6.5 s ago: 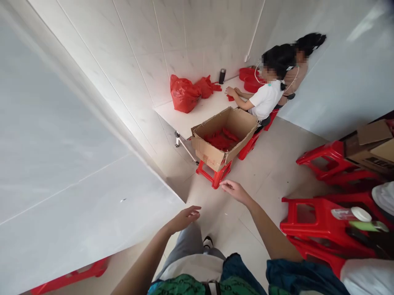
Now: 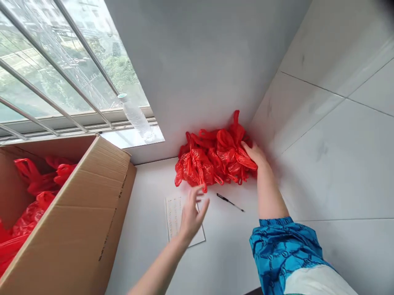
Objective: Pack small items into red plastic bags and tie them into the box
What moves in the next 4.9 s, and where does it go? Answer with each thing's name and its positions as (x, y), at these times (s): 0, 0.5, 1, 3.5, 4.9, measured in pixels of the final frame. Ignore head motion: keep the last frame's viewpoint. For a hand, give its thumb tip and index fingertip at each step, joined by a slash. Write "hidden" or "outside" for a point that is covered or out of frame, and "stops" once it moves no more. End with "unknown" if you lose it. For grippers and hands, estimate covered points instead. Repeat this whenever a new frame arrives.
small filled red plastic bag: (195, 166) (189, 179) (185, 231) (175, 250) (176, 232)
left hand: (207, 199)/(204, 187) outside outside (159, 240)/(157, 227) (179, 233)/(181, 216)

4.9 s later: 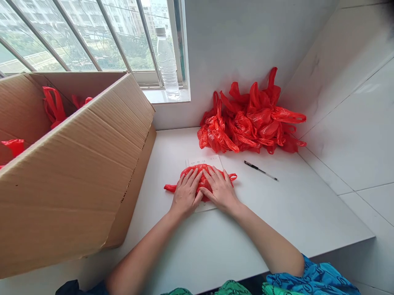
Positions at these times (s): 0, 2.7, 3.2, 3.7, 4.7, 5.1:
small filled red plastic bag: (214, 134) (214, 134) (214, 134) (214, 134) (206, 192) (205, 197)
left hand: (200, 189)/(202, 172) outside unknown

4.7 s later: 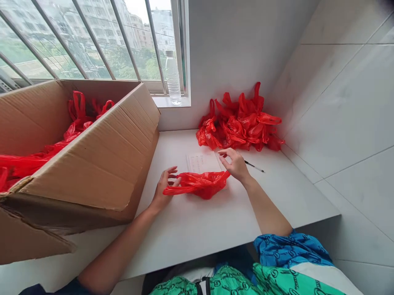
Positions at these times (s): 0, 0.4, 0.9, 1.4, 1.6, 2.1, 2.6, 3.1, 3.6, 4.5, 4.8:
small filled red plastic bag: (204, 184) (203, 187) (200, 182) (201, 182) (199, 183) (196, 175) (199, 175) (198, 177) stops
left hand: (182, 178)/(179, 169) (191, 179)/(191, 176) (184, 178)/(179, 170) (184, 174)/(177, 164) (180, 177)/(177, 164) (188, 174)/(181, 159) (199, 173)/(199, 159) (197, 175)/(197, 164) (197, 175)/(198, 165) (195, 173)/(197, 167) (171, 164)/(167, 155)
right hand: (220, 158)/(217, 156) (218, 183)/(216, 180) (213, 175)/(211, 170) (220, 162)/(219, 162) (213, 173)/(214, 174) (209, 172)/(206, 165) (206, 169)/(204, 157) (199, 176)/(200, 163) (198, 176)/(199, 164) (198, 176)/(198, 163) (219, 162)/(216, 163)

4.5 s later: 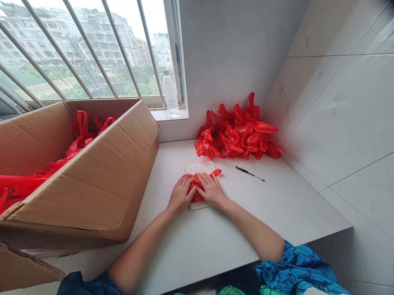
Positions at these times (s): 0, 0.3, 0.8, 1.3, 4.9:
left hand: (194, 185)/(196, 179) (169, 177)/(165, 168) (194, 195)/(190, 181) (191, 191)/(187, 177) (188, 219)/(192, 222)
right hand: (197, 188)/(197, 175) (218, 174)/(215, 174) (209, 192)/(211, 184) (210, 189)/(208, 175) unknown

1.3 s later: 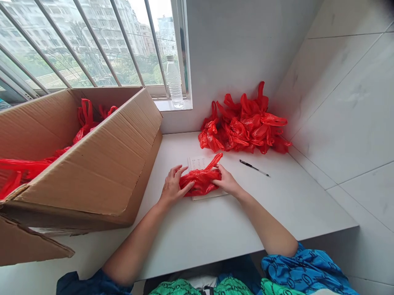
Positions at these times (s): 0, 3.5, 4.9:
small filled red plastic bag: (210, 136) hidden (203, 176)
left hand: (192, 182)/(188, 168) (189, 209)/(193, 212) (188, 174)/(188, 170)

